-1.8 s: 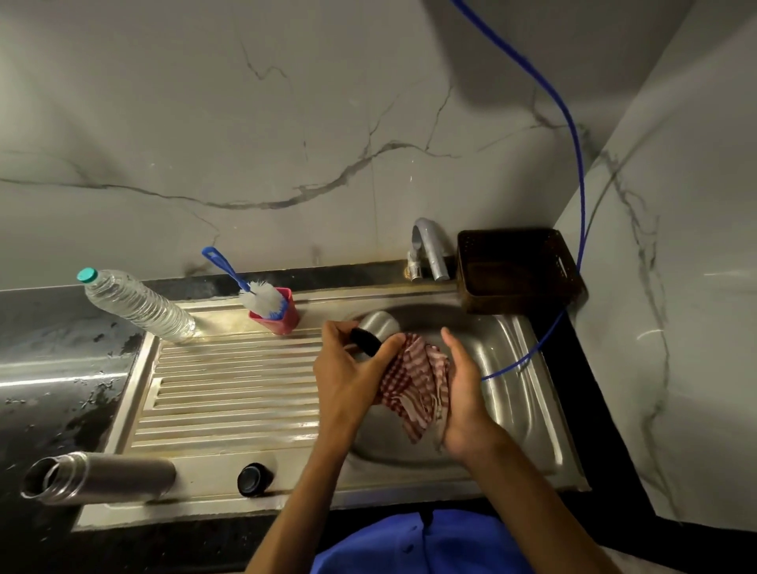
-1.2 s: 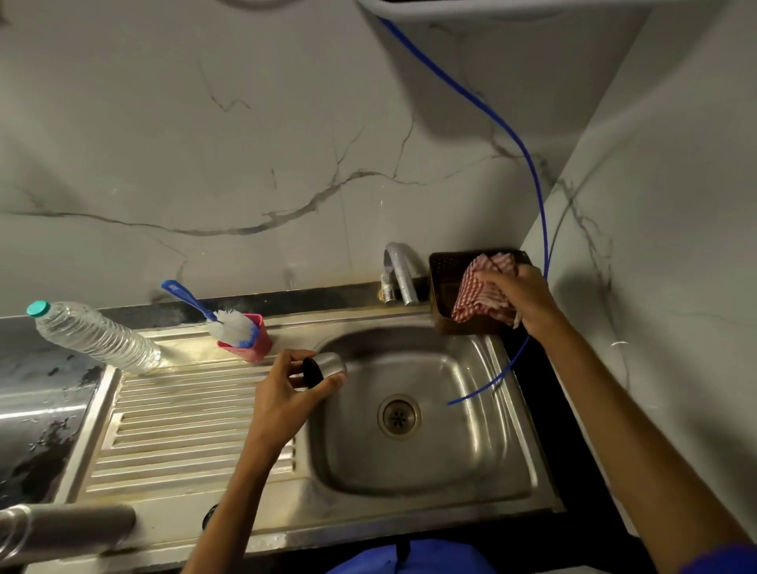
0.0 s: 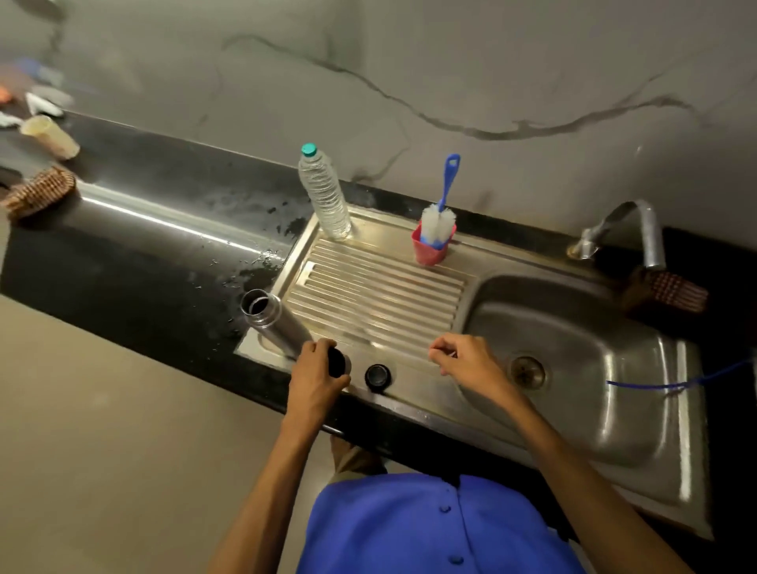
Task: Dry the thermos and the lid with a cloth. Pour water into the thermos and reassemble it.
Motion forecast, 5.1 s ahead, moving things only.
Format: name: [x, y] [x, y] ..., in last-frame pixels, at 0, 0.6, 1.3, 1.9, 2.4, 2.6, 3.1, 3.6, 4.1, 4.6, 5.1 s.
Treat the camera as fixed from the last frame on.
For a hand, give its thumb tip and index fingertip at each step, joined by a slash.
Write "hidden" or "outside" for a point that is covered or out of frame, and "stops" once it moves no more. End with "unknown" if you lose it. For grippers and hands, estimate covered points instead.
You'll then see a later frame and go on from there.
steel thermos body: [277, 324] [277, 324] [277, 324] [277, 324] [277, 324] [277, 324] [277, 324] [277, 324] [277, 324] [293, 290] [521, 304]
clear plastic water bottle: [324, 193] [324, 193] [324, 193] [323, 187] [319, 187] [324, 188] [325, 190] [334, 192] [344, 201] [421, 235] [706, 298]
teal bottle cap: [309, 150] [309, 150] [309, 150] [309, 143] [289, 195] [283, 212] [269, 248] stops
left hand: [349, 381]/[335, 347] [323, 377]/[334, 339] [221, 245]/[227, 234] [303, 144]/[306, 138] [312, 117]/[287, 139] [296, 115]/[279, 143] [271, 236]/[269, 243] [231, 225]/[232, 221] [248, 336]/[261, 283] [293, 310]/[298, 284] [527, 343]/[533, 291]
right hand: [431, 354]/[429, 357] [386, 347]/[383, 349] [305, 233]/[355, 194] [291, 181]/[315, 156] [284, 187]/[312, 159] [295, 189]/[318, 161] [291, 189]/[320, 162] [298, 199]/[324, 172] [301, 205]/[334, 184] [368, 232]/[405, 212] [645, 312]/[726, 273]

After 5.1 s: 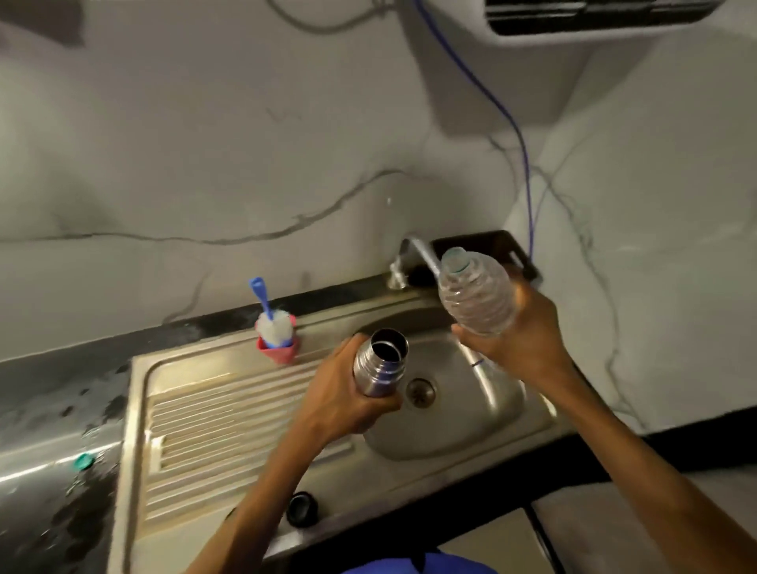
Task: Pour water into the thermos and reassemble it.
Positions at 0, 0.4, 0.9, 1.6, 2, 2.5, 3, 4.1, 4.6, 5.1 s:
steel thermos body: [380, 367] [485, 318] [497, 304] [486, 300] [486, 299] [478, 308] [473, 315] [480, 316] [498, 295] [513, 286]
clear plastic water bottle: [479, 298] [630, 263] [675, 234] [672, 215] [689, 207] [707, 203] [718, 197] [726, 190] [730, 193] [736, 195]
left hand: [402, 400]/[381, 355] [509, 346]/[487, 299] [521, 328]/[499, 289] [511, 322]/[488, 288] [514, 324]/[490, 289] [499, 334]/[484, 296] [497, 342]/[479, 305] [506, 340]/[483, 306] [527, 321]/[503, 284] [541, 312]/[519, 270]
right hand: [455, 332]/[476, 290] [604, 278]/[620, 239] [645, 232]/[666, 197] [657, 212]/[665, 171] [670, 207]/[677, 163] [681, 204]/[695, 154] [690, 200]/[705, 148] [694, 195]/[716, 140] [693, 195]/[718, 139] [694, 197]/[730, 139]

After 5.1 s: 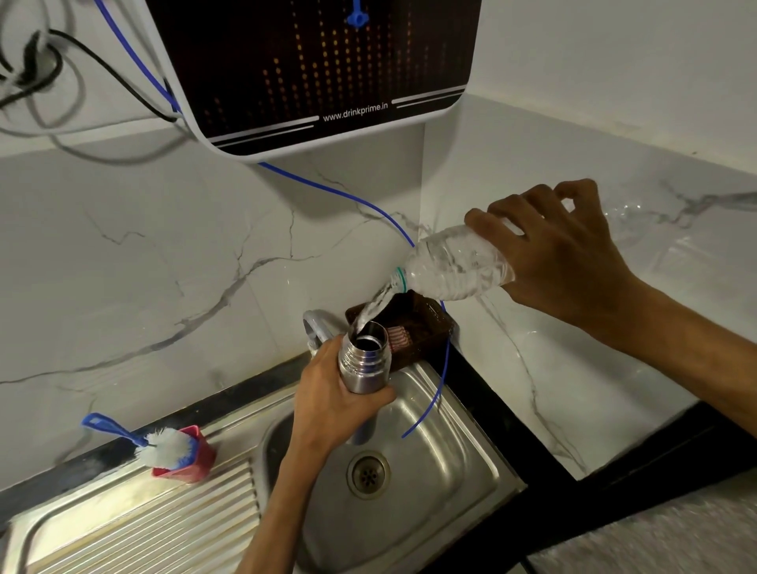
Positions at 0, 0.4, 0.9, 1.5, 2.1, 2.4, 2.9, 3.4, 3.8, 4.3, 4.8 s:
steel thermos body: [364, 367] [363, 370] [361, 372] [361, 373] [350, 382] [345, 389] [323, 403] [267, 428] [151, 475] outside outside
clear plastic water bottle: [511, 251] [510, 251] [508, 247] [506, 247] [497, 264] [491, 271] [464, 287] [370, 333] [224, 384] outside outside
left hand: [393, 390]/[365, 350] [392, 389]/[364, 350] [393, 396]/[363, 352] [393, 396]/[364, 355] [382, 404]/[349, 359] [376, 410]/[346, 369] [352, 425]/[324, 383] [299, 453]/[270, 407] [186, 495]/[155, 450] outside outside
right hand: [490, 254]/[488, 203] [486, 255]/[488, 202] [486, 250]/[486, 200] [481, 253]/[483, 197] [476, 265]/[475, 212] [471, 270]/[471, 216] [448, 286]/[442, 232] [386, 318]/[355, 280] [270, 375]/[226, 329] [15, 520]/[47, 441] outside/[4, 483]

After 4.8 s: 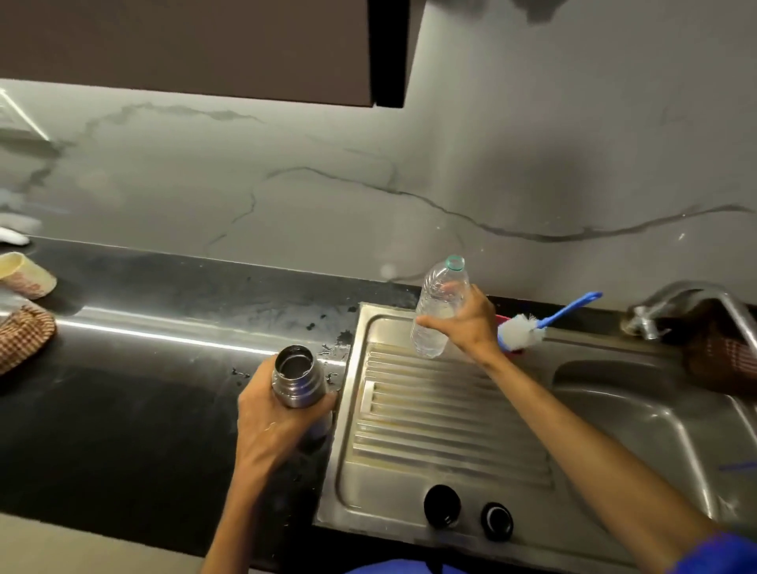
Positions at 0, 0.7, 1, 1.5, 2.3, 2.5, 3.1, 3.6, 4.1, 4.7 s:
steel thermos body: [299, 383] [232, 414] [229, 426] [201, 450] [257, 413] [304, 387] [322, 383] [315, 396] stops
clear plastic water bottle: [440, 308] [420, 312] stops
teal bottle cap: [319, 374] [319, 374] [319, 374] [316, 376] [392, 311] [419, 287] [424, 281] [421, 282] [425, 276] [428, 286]
left hand: [339, 403]/[305, 369] [269, 424]/[230, 397] [266, 436]/[226, 408] [243, 452]/[197, 430] [295, 427]/[255, 396] [340, 406]/[306, 374] [358, 404]/[324, 367] [351, 415]/[318, 383] stops
right hand: [417, 320]/[442, 292] [402, 322]/[427, 298] [400, 348]/[438, 333] [316, 380]/[305, 369] [339, 328]/[360, 326] [413, 274]/[428, 279] [425, 285]/[424, 281] [424, 291]/[424, 276] [424, 287]/[425, 281] [412, 289]/[433, 284]

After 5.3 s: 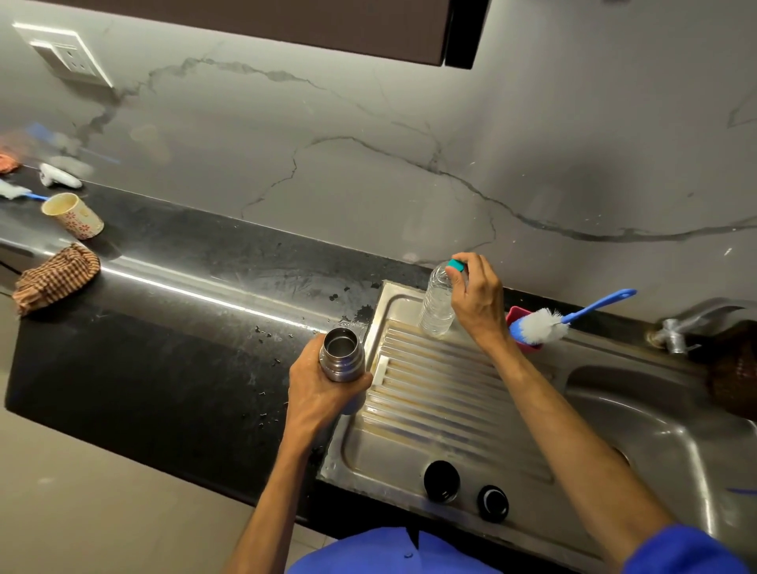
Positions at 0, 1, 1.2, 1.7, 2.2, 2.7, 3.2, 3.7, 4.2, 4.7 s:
black thermos stopper: [493, 503] [487, 503] [498, 493] [539, 413] [508, 424] [516, 411] [665, 432] outside outside [690, 445]
steel thermos body: [343, 361] [363, 415] [379, 420] [466, 419] [470, 426] [485, 419] [612, 446] [742, 483] [724, 475] [638, 455]
left hand: [371, 383]/[345, 347] [393, 443]/[369, 400] [417, 448]/[385, 401] [491, 451]/[478, 402] [508, 454]/[492, 397] [516, 452]/[507, 383] [669, 482]/[642, 414] outside outside/[735, 444] [687, 484]/[651, 430]
right hand: [453, 269]/[458, 261] [485, 520]/[479, 493] [484, 498]/[504, 486] [545, 438]/[554, 389] [494, 453]/[493, 395] [497, 439]/[492, 383] [635, 435]/[654, 394] outside outside [665, 441]/[687, 424]

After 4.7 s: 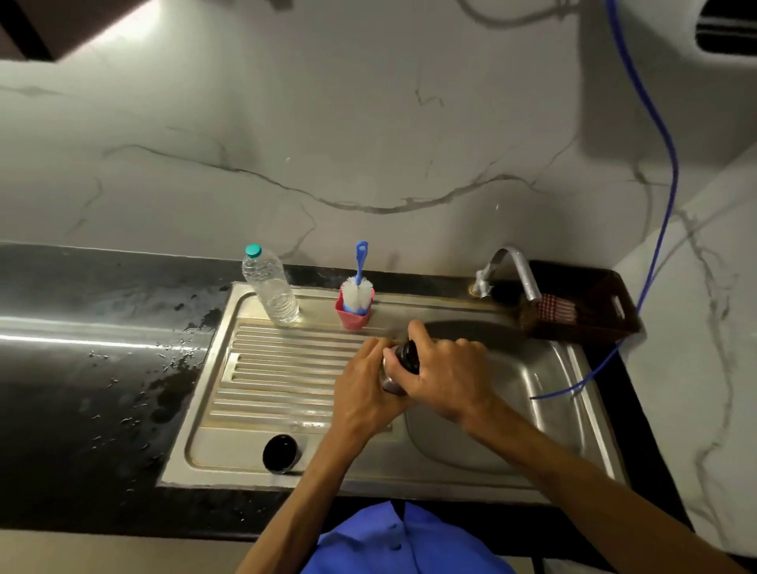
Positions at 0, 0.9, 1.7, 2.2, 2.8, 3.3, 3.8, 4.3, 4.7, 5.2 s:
steel thermos cup lid: [280, 453] [275, 453] [197, 407] [249, 416] [266, 420] [243, 409] [246, 411] [248, 408] [254, 420] [259, 413]
black thermos stopper: [408, 356] [114, 400] hidden hidden hidden hidden hidden hidden hidden hidden
steel thermos body: [392, 378] [119, 427] [193, 423] [245, 431] [263, 437] [244, 431] [242, 430] [242, 432] [247, 446] [261, 446]
left hand: [423, 390]/[403, 355] [160, 428]/[117, 410] [220, 426]/[216, 398] [270, 448]/[268, 399] [295, 443]/[274, 409] [274, 437]/[257, 394] [272, 444]/[262, 401] [276, 439]/[265, 416] [272, 457]/[269, 417] [272, 456]/[263, 412]
right hand: [383, 357]/[409, 340] [286, 481]/[265, 464] [160, 441]/[190, 385] [217, 450]/[253, 382] [238, 385]/[279, 375] [216, 449]/[231, 389] [207, 434]/[253, 396] [220, 408]/[242, 398] [225, 426]/[252, 404] [233, 437]/[256, 388]

